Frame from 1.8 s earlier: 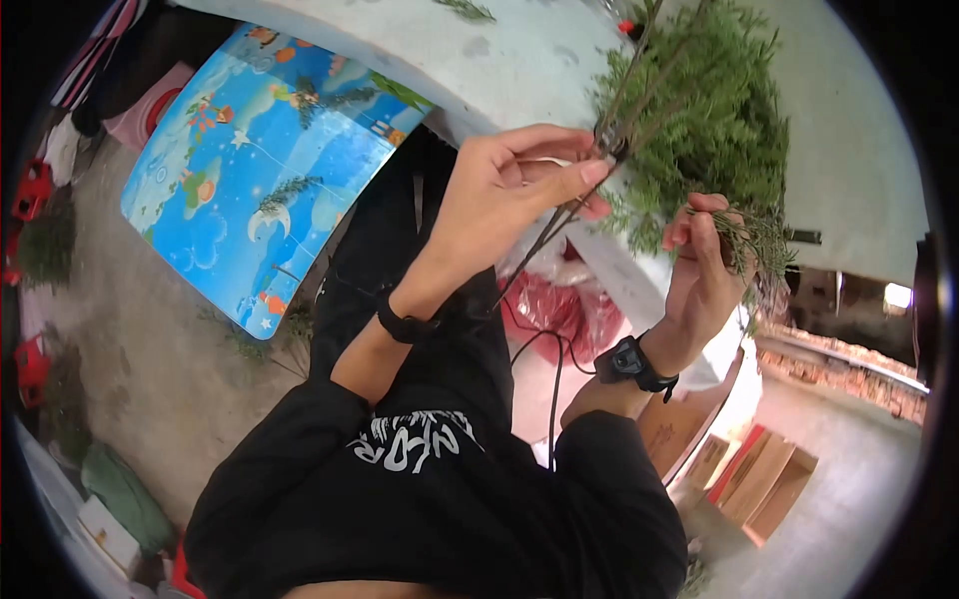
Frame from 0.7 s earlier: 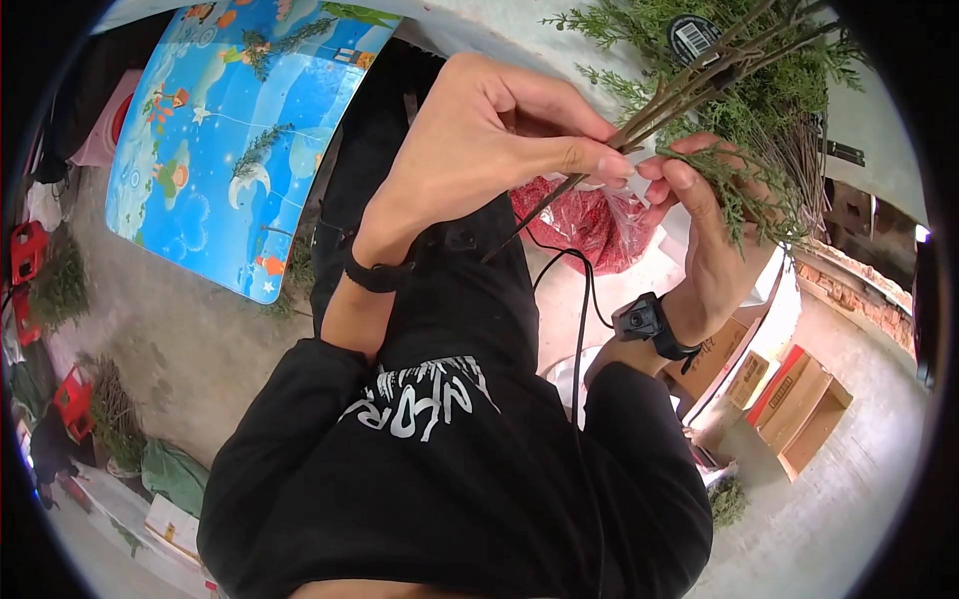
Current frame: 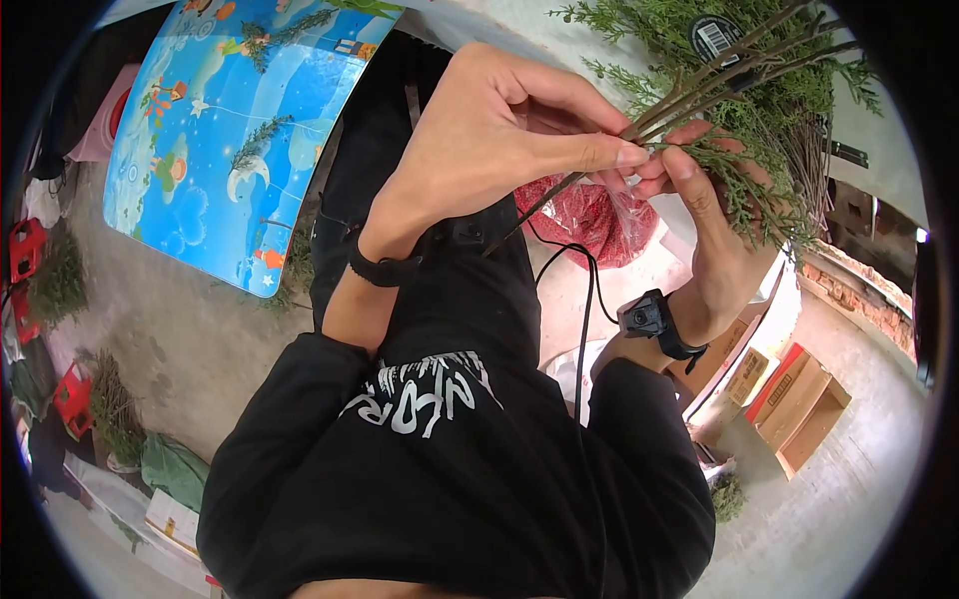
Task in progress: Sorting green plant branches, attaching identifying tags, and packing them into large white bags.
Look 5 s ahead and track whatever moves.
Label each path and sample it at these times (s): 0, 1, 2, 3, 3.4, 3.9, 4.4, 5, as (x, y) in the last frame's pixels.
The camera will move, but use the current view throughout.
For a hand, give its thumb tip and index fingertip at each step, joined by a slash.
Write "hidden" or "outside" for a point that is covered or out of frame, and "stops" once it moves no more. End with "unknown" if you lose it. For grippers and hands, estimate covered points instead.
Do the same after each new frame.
long brown branch with black tag: (659, 117) (660, 117) (634, 84) (225, 99) (217, 82) (243, 42) outside (569, 39)
small green cypress sprig: (746, 183) (746, 171) (738, 135) (216, 38) (226, 51) (271, 17) (487, 6) (617, 63)
small green cypress sprig: (259, 141) (259, 141) (259, 141) (249, 149) (262, 111) (282, 77) (808, 143) (758, 172)
left hand: (629, 151)/(625, 142) (616, 156)/(619, 136) (586, 135)/(590, 117) (253, 146)/(270, 147) (227, 143)/(272, 137) (246, 107)/(280, 102) (435, 62)/(430, 47) (521, 115)/(526, 78)
right hand: (672, 154)/(673, 129) (655, 153)/(665, 133) (636, 126)/(643, 92) (302, 117)/(304, 106) (313, 94)/(293, 70) (325, 78)/(325, 44) (825, 178)/(812, 117) (821, 178)/(716, 145)

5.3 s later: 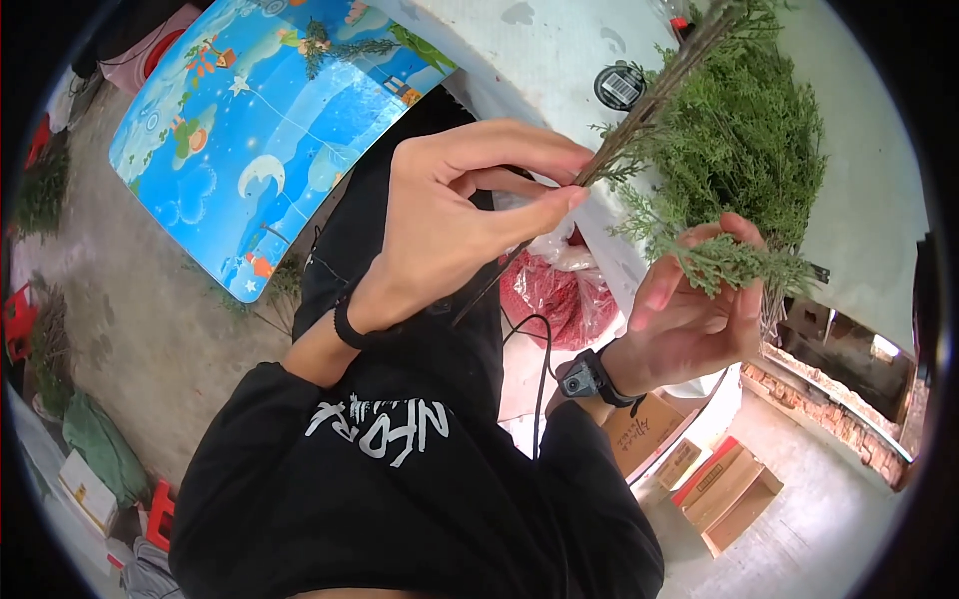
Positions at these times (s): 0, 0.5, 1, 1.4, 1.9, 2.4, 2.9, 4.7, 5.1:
long brown branch with black tag: (611, 150) (628, 169) (614, 181) (621, 182) (626, 172) (636, 189) (624, 186) (624, 188) (628, 196)
small green cypress sprig: (626, 168) (590, 133) (553, 103) (527, 122) (533, 110) (536, 131) (520, 135) (527, 140) (527, 151)
small green cypress sprig: (734, 265) (713, 204) (727, 245) (731, 299) (752, 266) (763, 253) (756, 254) (733, 268) (732, 267)
left hand: (571, 196)/(586, 159) (580, 214)/(596, 161) (586, 226)/(603, 147) (594, 226)/(592, 202) (607, 211)/(597, 193) (619, 231)/(608, 204) (621, 226)/(601, 214) (618, 217)/(614, 215) (629, 240)/(606, 222)
right hand: (759, 294)/(729, 205) (764, 226)/(710, 156) (750, 262)/(721, 168) (693, 270)/(716, 213) (683, 214)/(695, 179) (692, 217)/(737, 155) (673, 219)/(718, 188) (669, 234)/(695, 189) (666, 238)/(687, 203)

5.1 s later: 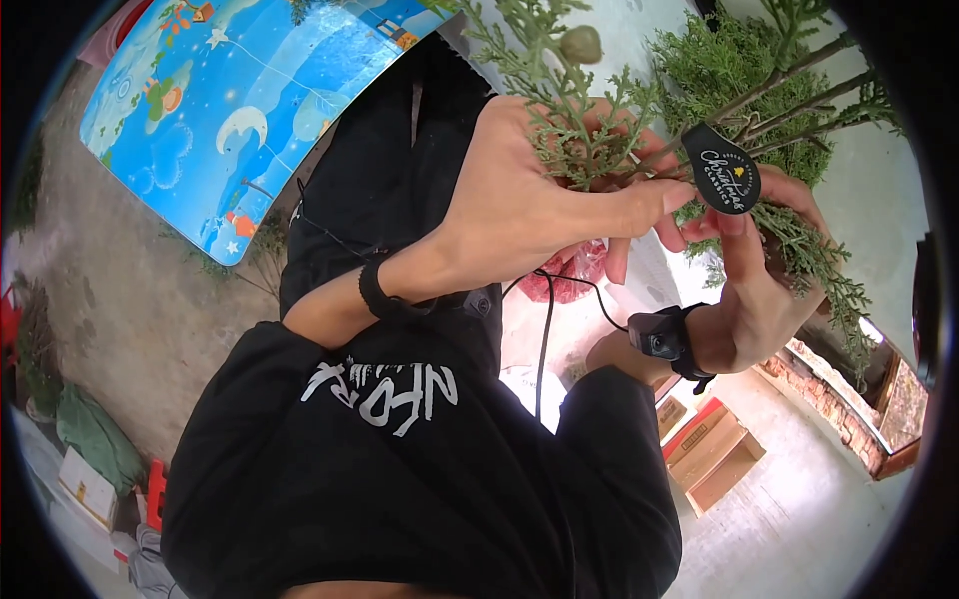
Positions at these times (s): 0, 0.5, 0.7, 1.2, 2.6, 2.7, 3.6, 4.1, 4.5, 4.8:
long brown branch with black tag: (677, 159) (659, 144) (658, 143) (662, 152) (660, 141) (657, 129) (202, 144) (145, 195) (178, 111) (171, 158)
small green cypress sprig: (569, 97) (563, 88) (562, 85) (568, 97) (553, 93) (552, 79) (164, 209) (129, 240) (137, 152) (123, 213)
small green cypress sprig: (812, 262) (819, 242) (816, 236) (820, 234) (802, 235) (797, 230) (189, 65) (119, 156) (160, 40) hidden
small green cypress sprig: hidden hidden hidden hidden hidden hidden outside (263, 4) outside outside
small green cypress sprig: hidden hidden hidden hidden hidden hidden hidden (282, 28) (293, 11) (293, 11)
left hand: (679, 205)/(649, 182) (670, 195)/(645, 174) (664, 196)/(646, 174) (665, 207)/(651, 188) (656, 181)/(630, 165) (645, 172)/(626, 154) (206, 147)/(257, 125) (146, 191)/(175, 180) (189, 119)/(240, 89) (176, 158)/(230, 123)
right hand: (706, 206)/(728, 174) (711, 183)/(730, 151) (709, 183)/(731, 154) (719, 193)/(734, 157) (685, 191)/(706, 145) (688, 193)/(710, 137) (303, 1)/outside (278, 7)/outside outside outside

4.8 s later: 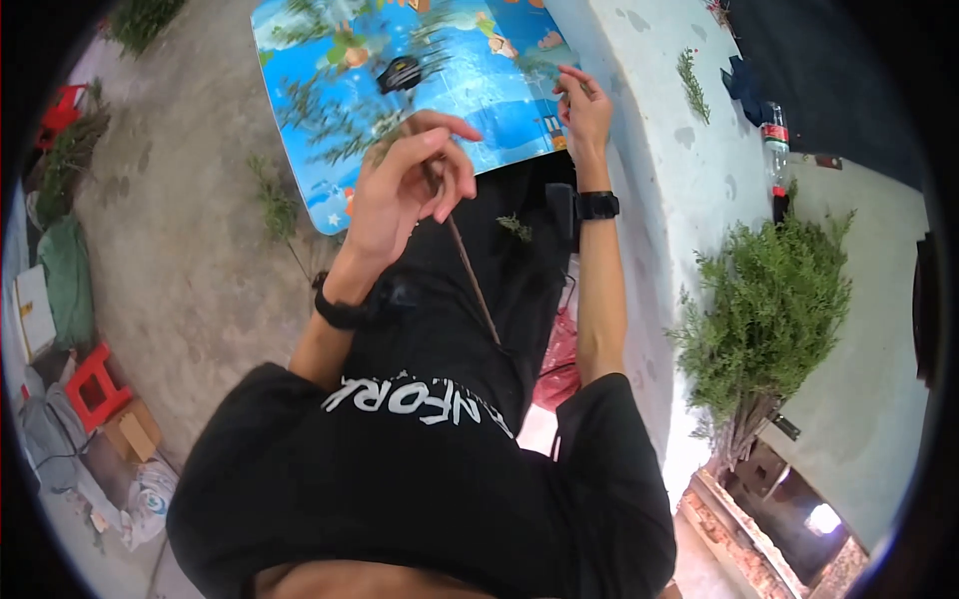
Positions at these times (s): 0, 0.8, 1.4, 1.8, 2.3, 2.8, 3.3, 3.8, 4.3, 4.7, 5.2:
long brown branch with black tag: (415, 120) (507, 139) (614, 185) (640, 174) (720, 292) (737, 369) (749, 357) (743, 317) (750, 333) (749, 335) (764, 337)
small green cypress sprig: (337, 120) (438, 111) (549, 116) (555, 96) (664, 194) (719, 312) (734, 314) (726, 277) (728, 287) (726, 298) (726, 303)
small green cypress sprig: hidden hidden (714, 136) (753, 116) (806, 310) hidden hidden hidden hidden hidden hidden
small green cypress sprig: (545, 75) (612, 299) hidden hidden hidden (554, 403) (750, 473) (763, 406) (762, 407) (769, 403) (765, 434)
left hand: (428, 125)/(472, 135) (535, 169)/(557, 161) (607, 210)/(654, 203) (626, 194)/(670, 210) (698, 291)/(703, 281) (706, 388)/(716, 364) (718, 379)/(733, 350) (722, 340)/(738, 297) (716, 352)/(738, 320) (710, 354)/(721, 316) (729, 365)/(736, 334)
right hand: (569, 75)/(565, 69) (626, 269)/(619, 262) (535, 201)/(544, 202) (578, 135)/(570, 123) (625, 267)/(617, 265) (537, 429)/(538, 405) (727, 473)/(763, 446) (752, 384)/(778, 355) (745, 362)/(775, 344) (750, 362)/(775, 343) (751, 380)/(787, 360)

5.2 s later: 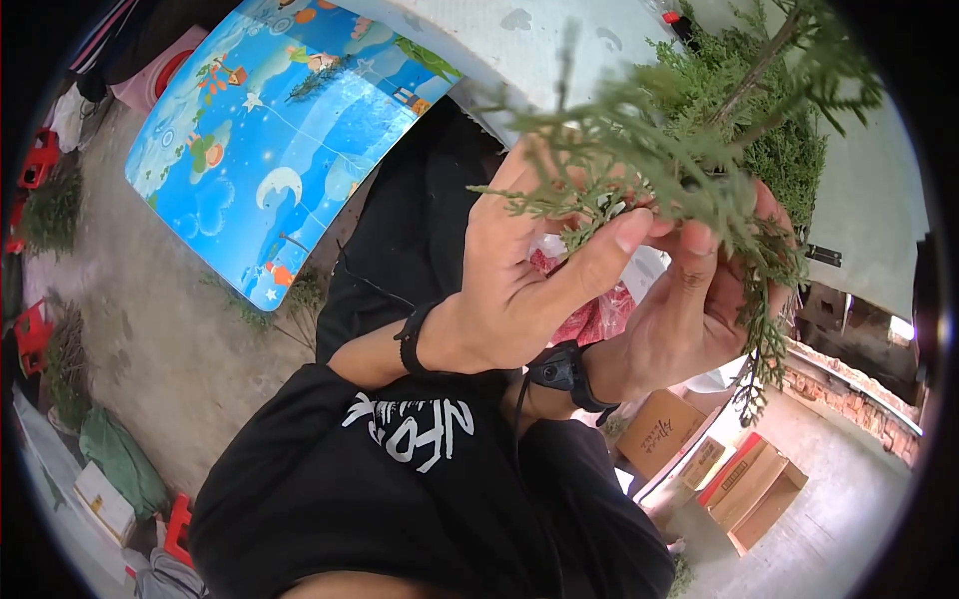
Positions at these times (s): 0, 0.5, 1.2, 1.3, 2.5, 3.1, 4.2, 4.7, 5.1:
long brown branch with black tag: (674, 168) (679, 178) (665, 164) (662, 161) (643, 168) (647, 165) (654, 167) (639, 167) (304, 77)
small green cypress sprig: (581, 157) (616, 150) (632, 138) (631, 132) (625, 121) (625, 123) (647, 170) (660, 184) (239, 87)
small green cypress sprig: (761, 307) (765, 303) (768, 259) (769, 255) (773, 244) (780, 244) (789, 285) (784, 285) (231, 26)
left hand: (637, 236)/(632, 187) (639, 230)/(625, 192) (641, 221)/(617, 175) (639, 218)/(610, 172) (630, 218)/(605, 168) (626, 219)/(601, 191) (621, 224)/(612, 188) (613, 220)/(608, 180) (288, 95)/(312, 84)
right hand: (692, 239)/(745, 181) (703, 214)/(762, 195) (701, 189)/(761, 188) (700, 185)/(753, 181) (681, 191)/(759, 177) (681, 205)/(747, 176) (684, 210)/(719, 193) (671, 202)/(719, 184) (443, 109)/(447, 82)

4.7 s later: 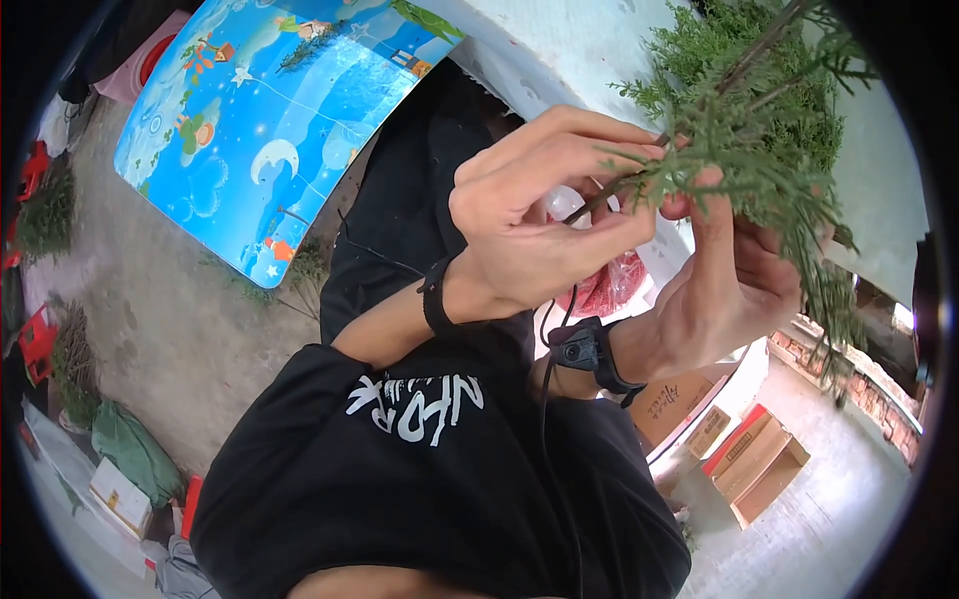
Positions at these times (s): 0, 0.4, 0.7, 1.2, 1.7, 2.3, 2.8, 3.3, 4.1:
long brown branch with black tag: (674, 138) (292, 42) (150, 200) (246, 81) (351, 49) (558, 95) (612, 100) (635, 120) (635, 119)
small green cypress sprig: (697, 157) (220, 61) (86, 261) (196, 111) (307, 83) (539, 126) (693, 205) (712, 177) (670, 184)
small green cypress sprig: (817, 277) outside (120, 129) (185, 75) outside outside outside outside (554, 4)
small green cypress sprig: (312, 46) (291, 55) (284, 58) hidden hidden (751, 275) (828, 344) hidden (908, 319)
left hand: (643, 193)/(642, 150) (274, 63)/(301, 49) (145, 212)/(161, 192) (254, 123)/(225, 98) (377, 131)/(336, 70) (363, 101)/(529, 46) (613, 135)/(600, 88) (646, 158)/(610, 126) (627, 142)/(630, 108)
right hand: (706, 177)/(754, 162) (447, 70)/(451, 42) (322, 47)/(320, 23) (361, 80)/(365, 67) (405, 72)/(403, 52) (745, 256)/(746, 193) (820, 317)/(808, 248) (806, 320)/(820, 223) (755, 181)/(780, 161)

